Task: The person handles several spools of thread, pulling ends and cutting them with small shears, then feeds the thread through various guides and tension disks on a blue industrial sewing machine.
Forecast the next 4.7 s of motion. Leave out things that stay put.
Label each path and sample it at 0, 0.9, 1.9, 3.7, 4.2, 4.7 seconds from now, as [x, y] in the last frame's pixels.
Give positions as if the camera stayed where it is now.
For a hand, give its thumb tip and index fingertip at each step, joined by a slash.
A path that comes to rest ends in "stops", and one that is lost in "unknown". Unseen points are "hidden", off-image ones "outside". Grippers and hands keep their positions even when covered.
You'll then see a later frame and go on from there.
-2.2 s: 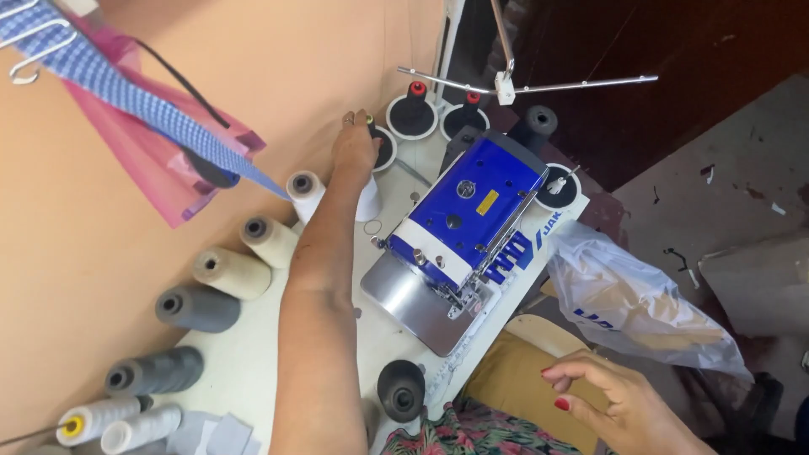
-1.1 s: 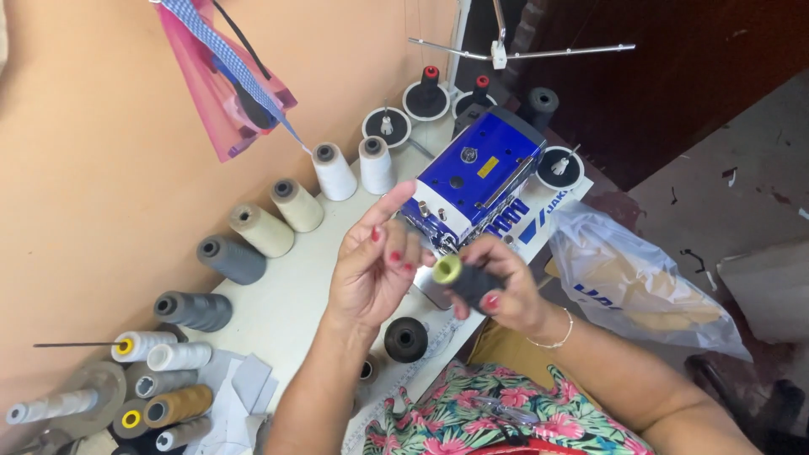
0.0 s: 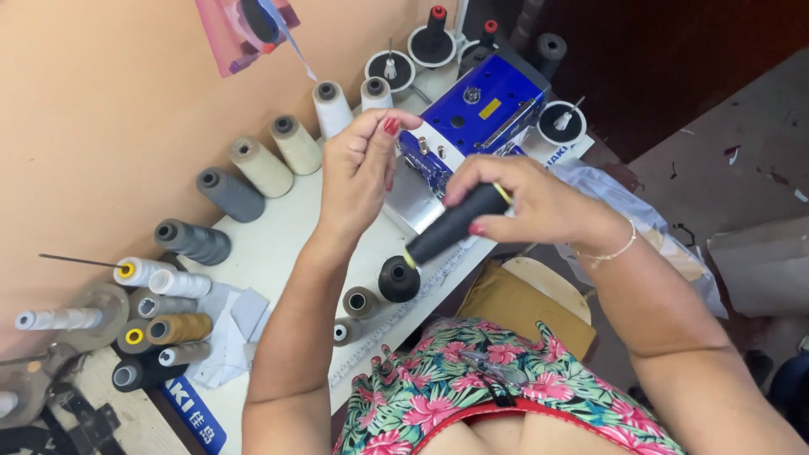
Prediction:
black thread spool with yellow core: [458, 224] [471, 102] [403, 120] [250, 235] stops
slim white thread spool: hidden hidden hidden [295, 334] [290, 325] [287, 300]
left hand: [391, 120]/[416, 124] [425, 97]/[448, 97] [419, 111]/[418, 103] [214, 336]/[208, 336] [301, 330]/[282, 322] [293, 301]/[275, 293]
right hand: [474, 227]/[453, 202] [469, 125]/[492, 88] [432, 29]/[447, 48] unknown

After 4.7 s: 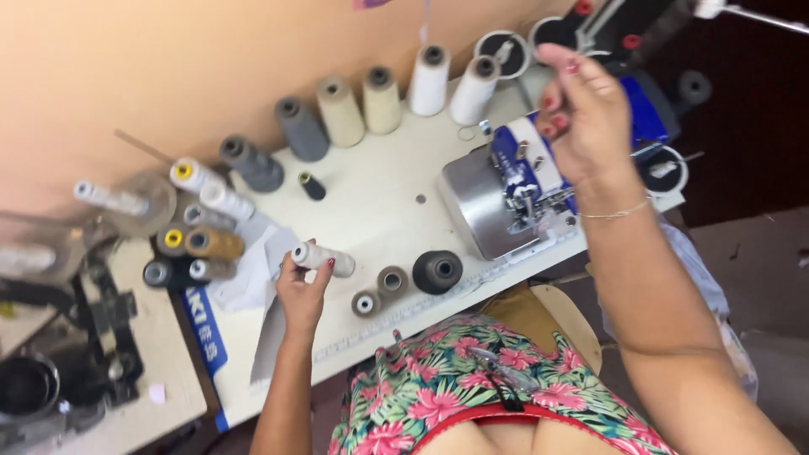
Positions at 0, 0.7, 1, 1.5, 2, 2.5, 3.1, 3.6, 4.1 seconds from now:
slim white thread spool: [324, 259] [555, 7] [591, 23] outside [616, 30] [653, 19] [648, 23] [678, 36] [732, 35]
left hand: [328, 262]/[312, 247] outside outside [586, 39]/outside outside [595, 54]/[598, 17] [539, 2]/[538, 14] outside [512, 82]/[520, 65]
right hand: [559, 60]/[544, 51] [587, 64]/[573, 43] [581, 32]/outside outside [652, 3]/outside [657, 1]/outside [701, 8]/[672, 5] [717, 24]/[694, 30] [776, 23]/[734, 16]

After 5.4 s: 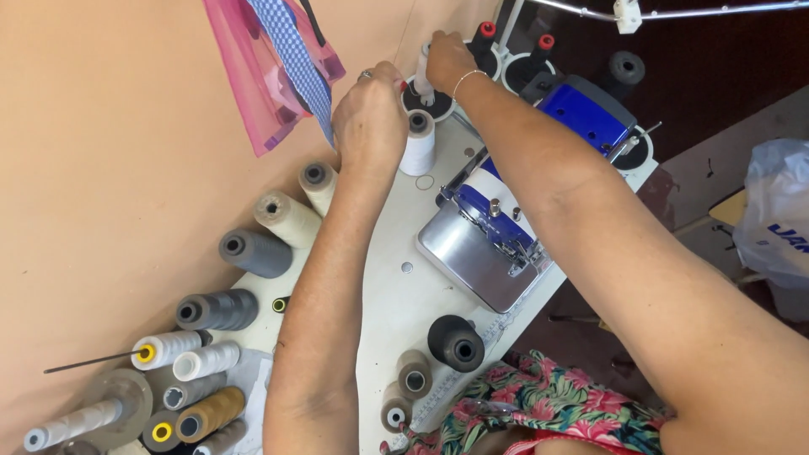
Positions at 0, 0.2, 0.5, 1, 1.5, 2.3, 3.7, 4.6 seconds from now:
slim white thread spool: [425, 73] [424, 81] [429, 75] [445, 77] stops
left hand: [382, 96]/[393, 89] [382, 87]/[390, 87] [383, 92]/[392, 92] [434, 83]/[439, 81] outside/[506, 19] [534, 3]/[516, 21] [493, 21]/[498, 30] [523, 90]/[506, 75]
right hand: [438, 71]/[437, 49] [439, 70]/[412, 45] [440, 95]/[435, 69] [456, 12]/[446, 29] outside/[543, 16] outside [500, 62]/[479, 78] [496, 147]/[481, 161]

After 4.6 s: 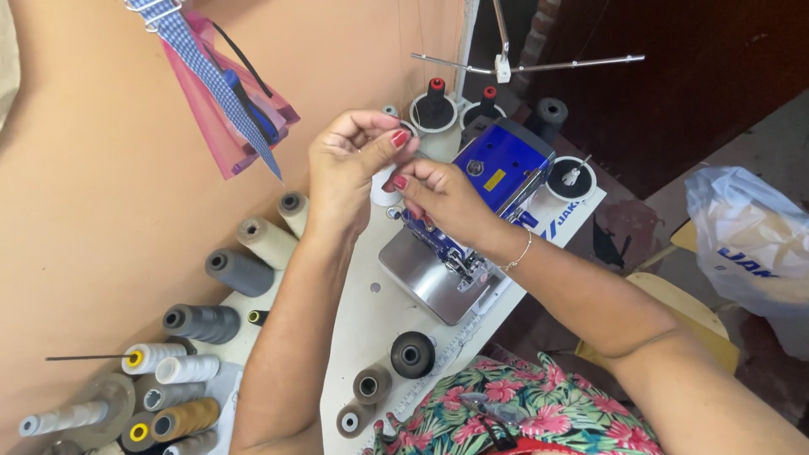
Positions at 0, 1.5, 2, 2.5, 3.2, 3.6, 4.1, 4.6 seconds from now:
orange thread snips: hidden hidden hidden hidden hidden [524, 244] [530, 258] [413, 180]
left hand: [403, 132]/[393, 121] [374, 170]/[391, 177] [375, 168]/[388, 177] [335, 163]/[318, 155] [391, 187]/[370, 132] [407, 194]/[375, 133] [414, 201]/[389, 127] [407, 209]/[367, 123]
right hand: [396, 176]/[389, 188] [384, 157]/[377, 159] [389, 159]/[387, 161] [618, 154]/[603, 174] [535, 233]/[525, 230] [536, 239]/[522, 232] [534, 278]/[507, 253] [411, 186]/[405, 163]

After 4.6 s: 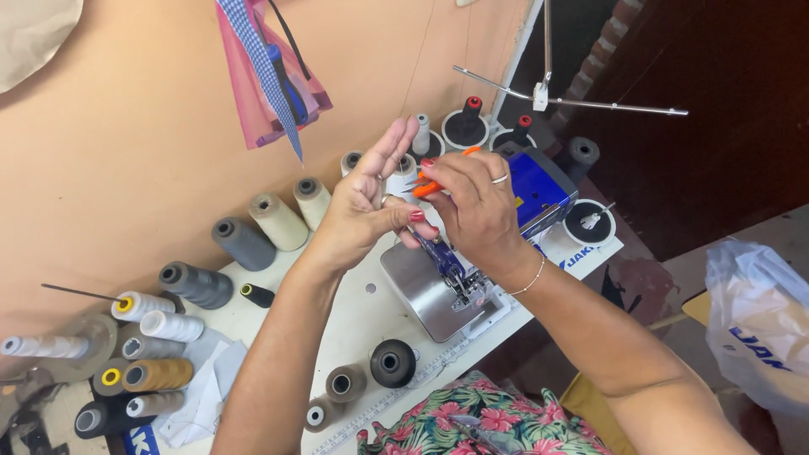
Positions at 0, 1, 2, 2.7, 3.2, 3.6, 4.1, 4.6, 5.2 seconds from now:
orange thread snips: [432, 186] [404, 187] [553, 285] [550, 266] [546, 245] stops
black thread spool with red core: [468, 119] [468, 119] [468, 119] [479, 117] [455, 156] [465, 198] [529, 255] [521, 249] [527, 184]
left hand: [420, 213]/[400, 122] [388, 207]/[369, 113] [447, 159]/[461, 144] [470, 119]/[480, 102] [459, 148]/[469, 152] [456, 190]/[455, 155] [447, 174]/[476, 170] [440, 166]/[464, 165] [462, 175]/[480, 175]
right hand: [428, 191]/[427, 167] [401, 189]/[400, 169] [557, 292]/[550, 278] [552, 289]/[537, 271] [528, 301]/[518, 301] [453, 226]/[482, 177] [530, 285]/[534, 237] [557, 266]/[536, 231] [541, 208]/[555, 184]

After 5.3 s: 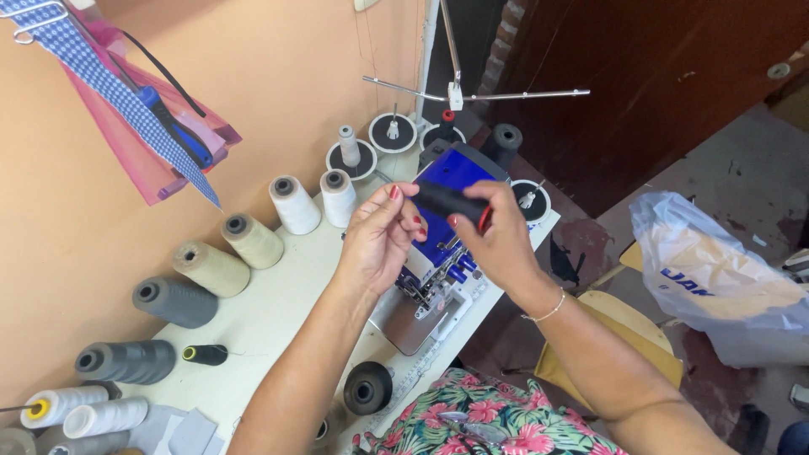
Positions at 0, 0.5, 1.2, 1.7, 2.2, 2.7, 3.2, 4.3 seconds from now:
black thread spool with red core: [451, 206] [444, 168] [414, 161] [378, 168] [377, 183] [360, 182] [366, 177] [362, 223]
left hand: [397, 190]/[415, 188] [431, 173]/[440, 172] [418, 129]/[426, 152] [361, 137]/[385, 129] [370, 151]/[400, 174] [348, 151]/[379, 173] [353, 150]/[377, 165] [381, 193]/[380, 216]
right hand: [457, 219]/[471, 193] [459, 185]/[470, 160] [449, 130]/[421, 130] [431, 129]/[422, 129] [417, 132]/[408, 117] [397, 207]/[381, 193] [393, 152]/[427, 166] [401, 178]/[410, 172]

